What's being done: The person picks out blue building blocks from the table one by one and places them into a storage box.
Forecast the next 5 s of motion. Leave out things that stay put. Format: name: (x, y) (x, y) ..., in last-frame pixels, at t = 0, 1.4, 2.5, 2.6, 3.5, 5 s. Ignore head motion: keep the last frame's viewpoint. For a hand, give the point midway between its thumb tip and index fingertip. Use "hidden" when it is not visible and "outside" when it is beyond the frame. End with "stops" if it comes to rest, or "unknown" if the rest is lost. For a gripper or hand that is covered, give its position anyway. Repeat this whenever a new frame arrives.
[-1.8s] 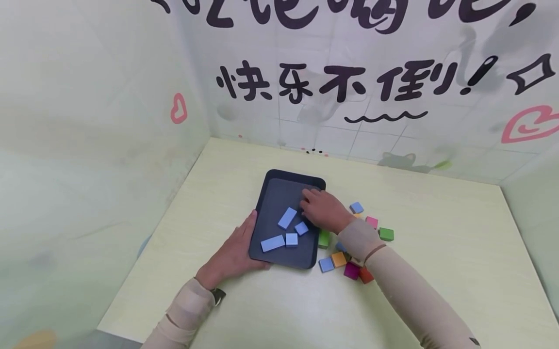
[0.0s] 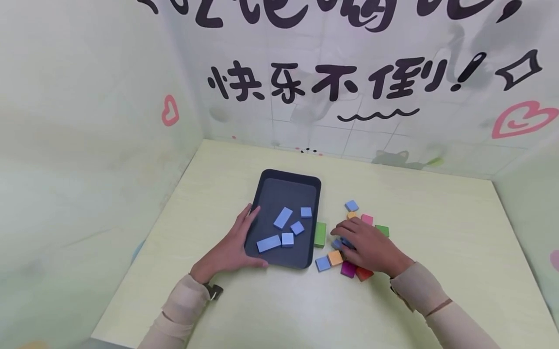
small blue square block: (337, 243) (338, 245) (331, 234) hidden hidden (301, 251)
right hand: (327, 241) (324, 248) (317, 233) (311, 235) (284, 250) (303, 249)

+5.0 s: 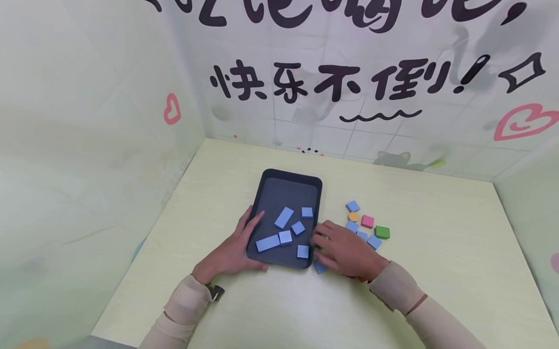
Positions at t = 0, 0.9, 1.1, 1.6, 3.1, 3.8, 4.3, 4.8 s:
small blue square block: (320, 267) (321, 266) (321, 266) (320, 268) (309, 235) (304, 238) stops
right hand: (304, 249) (307, 267) (307, 268) (305, 269) (294, 239) (291, 241) (291, 240) (296, 234)

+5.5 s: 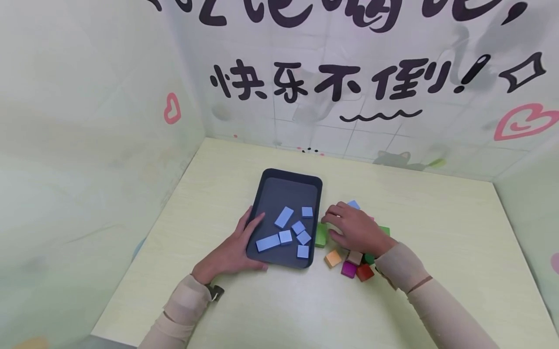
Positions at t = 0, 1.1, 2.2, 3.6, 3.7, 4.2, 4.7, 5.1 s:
small blue square block: hidden (347, 243) (337, 229) hidden hidden hidden (306, 194) (306, 194)
right hand: (317, 228) (330, 244) (325, 228) (291, 195) (291, 194) (288, 194) (290, 195) (311, 188)

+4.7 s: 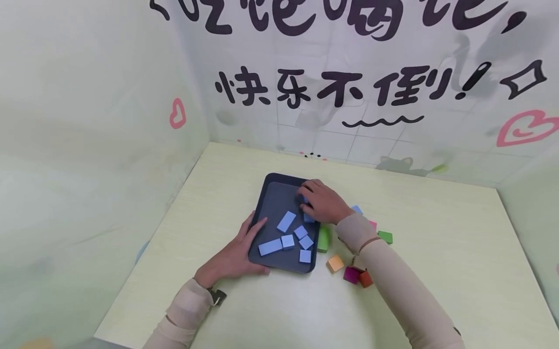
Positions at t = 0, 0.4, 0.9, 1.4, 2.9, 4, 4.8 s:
small blue square block: (356, 209) (356, 209) (355, 209) (355, 209) hidden hidden (267, 231)
right hand: (292, 199) (313, 192) (339, 193) (339, 205) (336, 200) (270, 215) (255, 231)

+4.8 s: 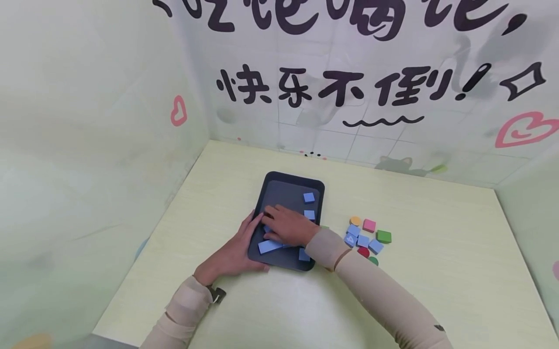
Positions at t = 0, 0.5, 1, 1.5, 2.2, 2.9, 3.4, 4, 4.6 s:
blue block with white mark: (350, 239) (350, 239) hidden hidden (350, 239) (349, 238) (346, 231) (339, 224) hidden
right hand: (255, 229) (259, 223) (303, 212) (329, 228) (333, 241) (333, 241) (331, 232) (324, 225) (307, 207)

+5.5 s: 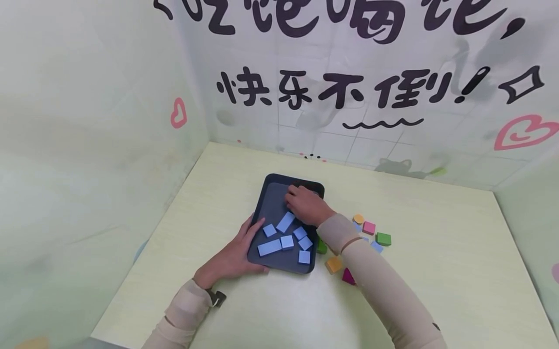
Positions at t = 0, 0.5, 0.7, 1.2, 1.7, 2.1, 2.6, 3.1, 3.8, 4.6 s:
right hand: (280, 205) (276, 205) (277, 205) (297, 206) (333, 224) (347, 234) (342, 231) (338, 231) (338, 227) (307, 210)

